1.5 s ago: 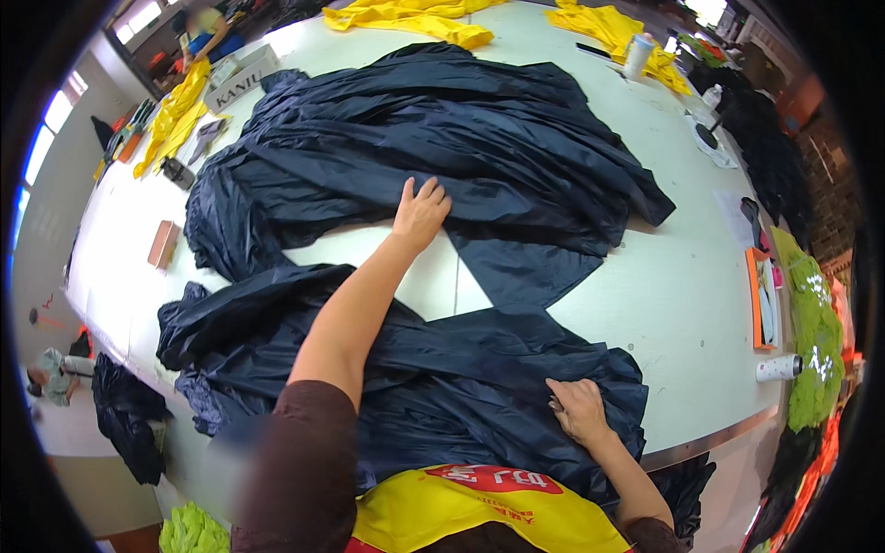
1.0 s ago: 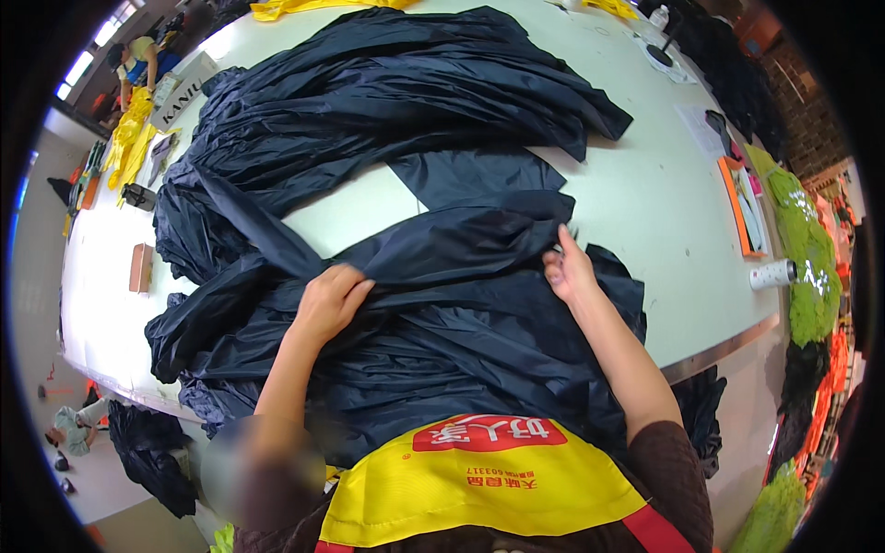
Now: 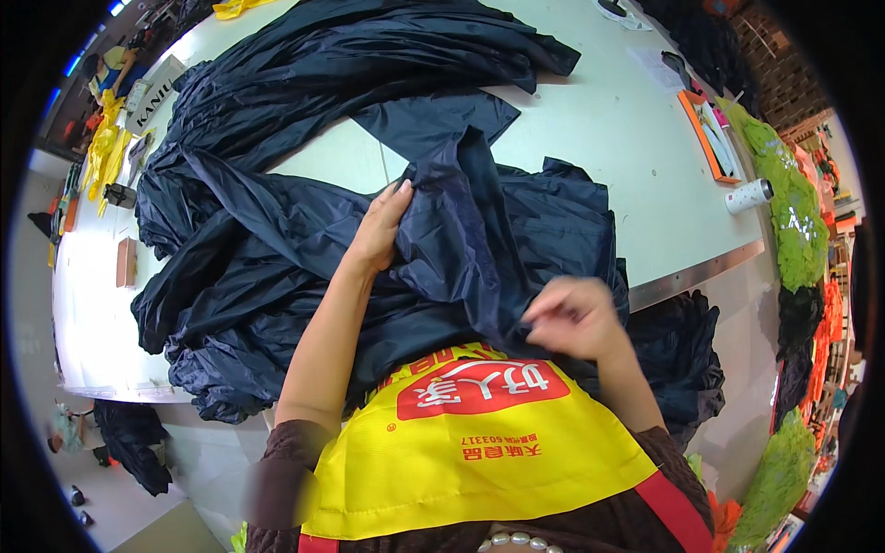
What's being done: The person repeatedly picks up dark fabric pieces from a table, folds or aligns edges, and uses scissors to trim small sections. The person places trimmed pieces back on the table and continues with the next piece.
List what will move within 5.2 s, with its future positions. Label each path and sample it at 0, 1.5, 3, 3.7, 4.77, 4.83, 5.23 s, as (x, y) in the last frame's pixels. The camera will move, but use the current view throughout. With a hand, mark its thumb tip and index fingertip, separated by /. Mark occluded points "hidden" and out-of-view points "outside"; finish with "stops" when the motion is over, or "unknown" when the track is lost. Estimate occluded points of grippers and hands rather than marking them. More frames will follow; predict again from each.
small thread snips: hidden (539, 264) (439, 249) (459, 222) (453, 146) (453, 142) (451, 118)
dark navy trousers: (346, 228) (320, 249) (279, 259) (304, 236) (345, 232) (351, 231) (326, 229)
left hand: (406, 180)/(427, 183) (405, 267)/(420, 278) (192, 156)/(191, 163) (311, 145)/(312, 136) (369, 192)/(371, 171) (376, 193)/(384, 171) (394, 208)/(418, 193)
right hand: (529, 325)/(527, 307) (499, 279)/(500, 247) (451, 251)/(443, 235) (455, 223)/(454, 218) (482, 97)/(486, 114) (469, 93)/(489, 105) (422, 128)/(466, 114)

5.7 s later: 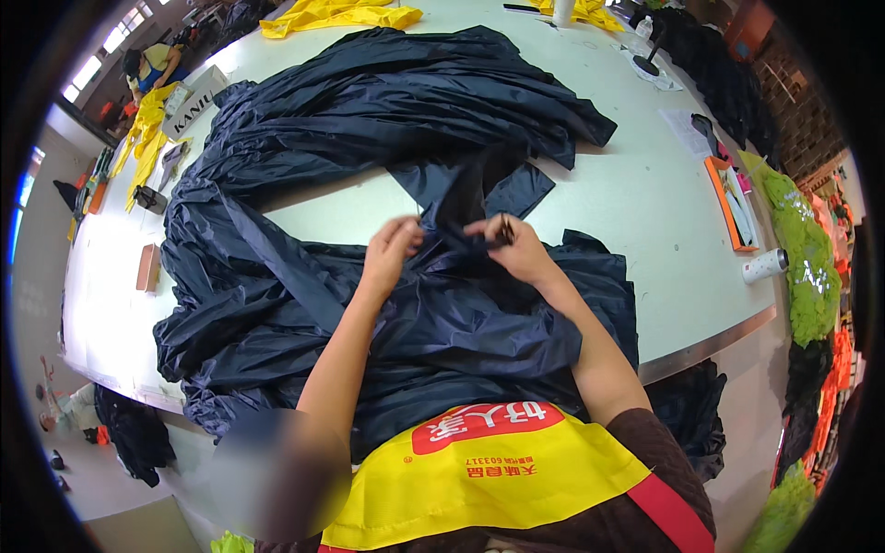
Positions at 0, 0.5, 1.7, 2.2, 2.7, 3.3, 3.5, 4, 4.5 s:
small thread snips: (505, 231) hidden (579, 255) (581, 271) (524, 264) (575, 292) (559, 308) (554, 294) (522, 304)
dark navy trousers: (353, 288) (353, 304) (345, 316) (345, 320) (357, 324) (374, 313) (379, 315) (342, 312) (353, 307)
left hand: (414, 233)/(417, 219) (473, 312)/(475, 283) (421, 358)/(414, 325) (420, 361)/(418, 313) (457, 367)/(463, 321) (463, 400)/(470, 373) (435, 401)/(432, 359) (413, 274)/(434, 284) (324, 287)/(354, 282)
right hand: (489, 251)/(489, 243) (499, 306)/(490, 298) (556, 259)/(543, 262) (551, 286)/(559, 265) (488, 276)/(485, 282) (536, 306)/(553, 311) (525, 316)/(541, 318) (524, 309)/(524, 302) (501, 318)/(499, 310)

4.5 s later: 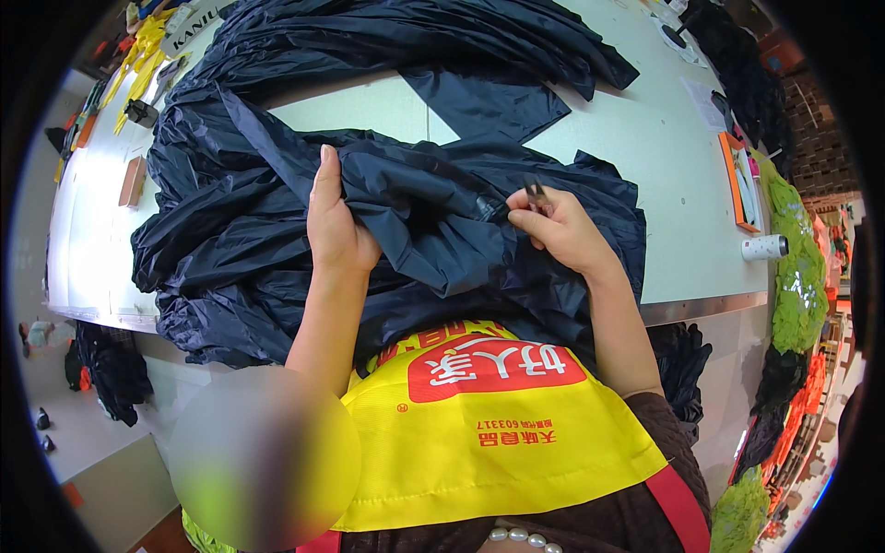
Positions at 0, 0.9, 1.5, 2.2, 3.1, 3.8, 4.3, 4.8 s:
small thread snips: (536, 199) (558, 200) (560, 235) (547, 234) (514, 238) (436, 234) (440, 215) (446, 224)
dark navy trousers: (353, 180) (376, 192) (403, 170) (412, 183) (306, 147) (327, 206) (408, 169) (392, 190)
dark navy trousers: hidden hidden hidden hidden hidden (371, 46) (419, 47) (419, 100)
left hand: (323, 155)/(357, 151) (495, 221)/(499, 224) (498, 221)/(507, 227) (499, 219)/(513, 228) (471, 196)/(476, 182) (239, 161)/(224, 175) (429, 46)/(435, 34) (383, 133)/(398, 90)
right hand: (513, 210)/(511, 204) (532, 216)/(521, 213) (523, 231)/(532, 220) (542, 251)/(556, 222) (504, 248)/(517, 235) (446, 235)/(438, 217) (448, 223)/(441, 209) (448, 226)/(444, 213)

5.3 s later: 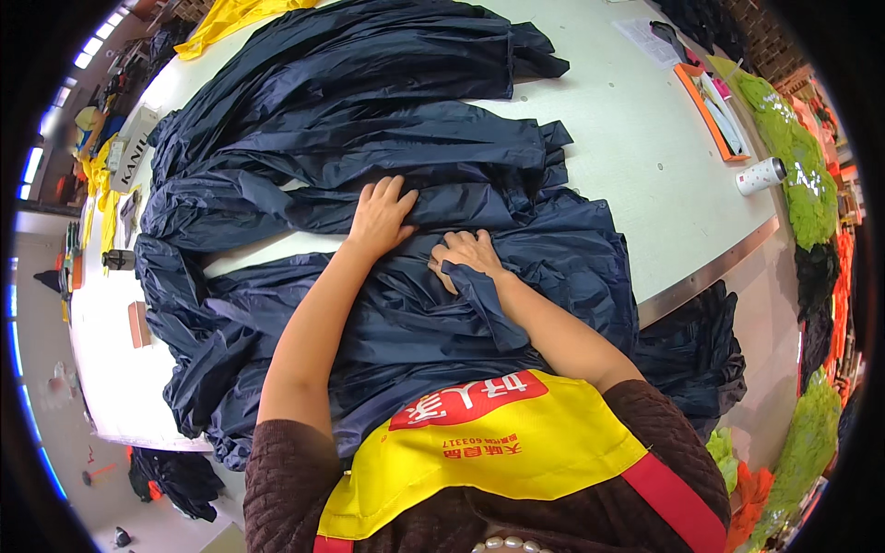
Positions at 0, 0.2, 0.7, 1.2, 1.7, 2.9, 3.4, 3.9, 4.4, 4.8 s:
small thread snips: (481, 276) (511, 267) (583, 246) (550, 167) (545, 180) (472, 299) (455, 345) (467, 345) (447, 343) (447, 343)
dark navy trousers: (394, 311) (403, 324) (264, 398) stops
dark navy trousers: (359, 187) (359, 188) (362, 213) (343, 211) (292, 242) (277, 313) (284, 311) (289, 310) (291, 320) (294, 320)
left hand: (407, 225)/(417, 190) (406, 213)/(414, 197) (406, 254)/(422, 228) (388, 246)/(397, 215) (373, 304)/(371, 283) (366, 357)/(390, 340) (376, 333)/(397, 331) (399, 341)/(418, 337) (391, 330)/(416, 335) (395, 327)/(420, 329)
right hand: (434, 266)/(438, 255) (461, 290)/(471, 285) (565, 247)/(552, 253) (514, 190)/(518, 179) (502, 208)/(500, 196) (441, 324)/(440, 321) (425, 349)/(414, 336) (436, 352)/(441, 341) (468, 348)/(443, 320) (463, 352)/(442, 323)

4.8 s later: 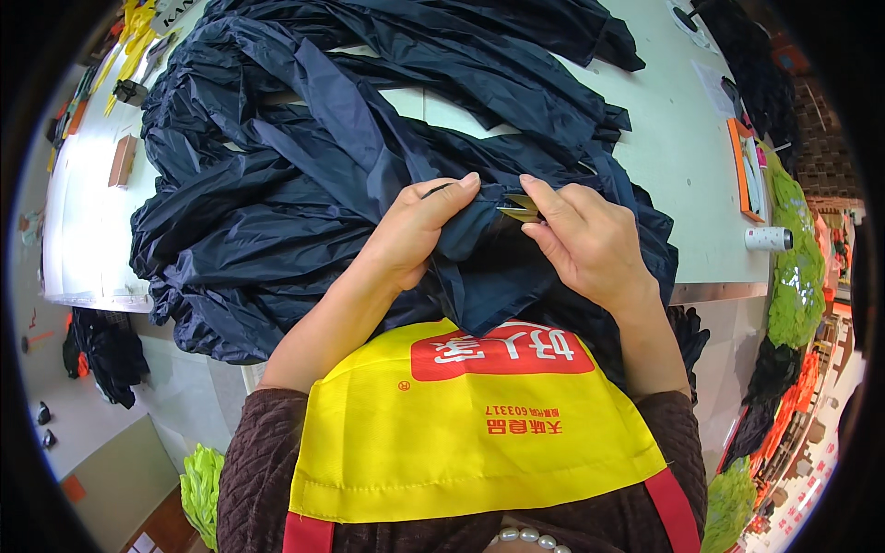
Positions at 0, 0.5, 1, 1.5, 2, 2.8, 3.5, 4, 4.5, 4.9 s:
small thread snips: (523, 209) (540, 207) (587, 208) (548, 215) (538, 213) (539, 219) (535, 215) (524, 191) hidden hidden
dark navy trousers: (357, 131) (357, 130) (362, 133) (361, 135) (363, 134) (365, 138) (368, 137) (342, 113) (309, 90) (267, 113)
left hand: (472, 176)/(489, 193) (470, 169)/(491, 189) (483, 180)/(501, 192) (479, 174)/(500, 188) (481, 175)/(500, 191) (477, 173)/(502, 186) (487, 187)/(506, 196) (503, 212)/(514, 207) (440, 142)/(421, 123) (381, 179)/(373, 177)
right hand: (532, 227)/(531, 183) (533, 229)/(536, 184) (537, 223)/(547, 218) (554, 230)/(552, 182) (542, 228)/(538, 182) (544, 235)/(540, 190) (537, 229)/(537, 190) (506, 199)/(517, 185) (479, 96)/(481, 95) (475, 206)/(483, 207)

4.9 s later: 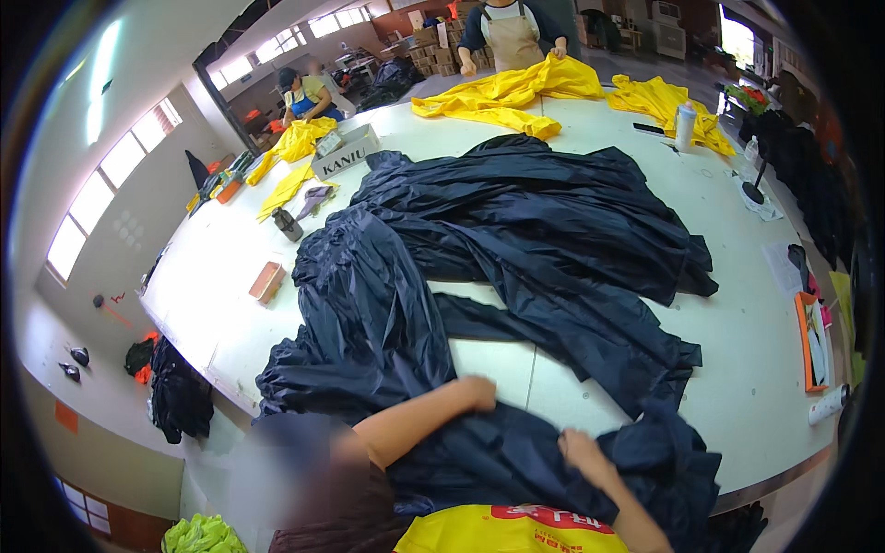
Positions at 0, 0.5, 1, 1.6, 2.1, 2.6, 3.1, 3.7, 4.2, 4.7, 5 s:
small thread snips: hidden hidden hidden hidden hidden hidden hidden (708, 426) (688, 440) (668, 472) (658, 475)
dark navy trousers: (408, 325) (450, 340) (449, 306) (460, 306) (458, 295) (484, 357) (507, 363) (536, 400) (513, 416) stops
left hand: (489, 405)/(483, 400) (534, 361)/(532, 353) (591, 300)/(586, 290) (583, 327)/(587, 311) (582, 277)/(579, 277) (547, 402)/(550, 394) (664, 375)/(665, 347) (589, 450)/(608, 452) (529, 487)/(549, 478) (584, 467)/(592, 473) (578, 469)/(589, 472)
right hand: (559, 440)/(566, 440) (642, 434)/(640, 429) (639, 428)/(635, 425) (643, 421)/(634, 419) (640, 420)/(630, 416) (656, 375)/(644, 383) (615, 411)/(626, 404) (687, 428)/(683, 444) (658, 448)/(653, 433) (640, 480)/(639, 481) (640, 470)/(647, 463)

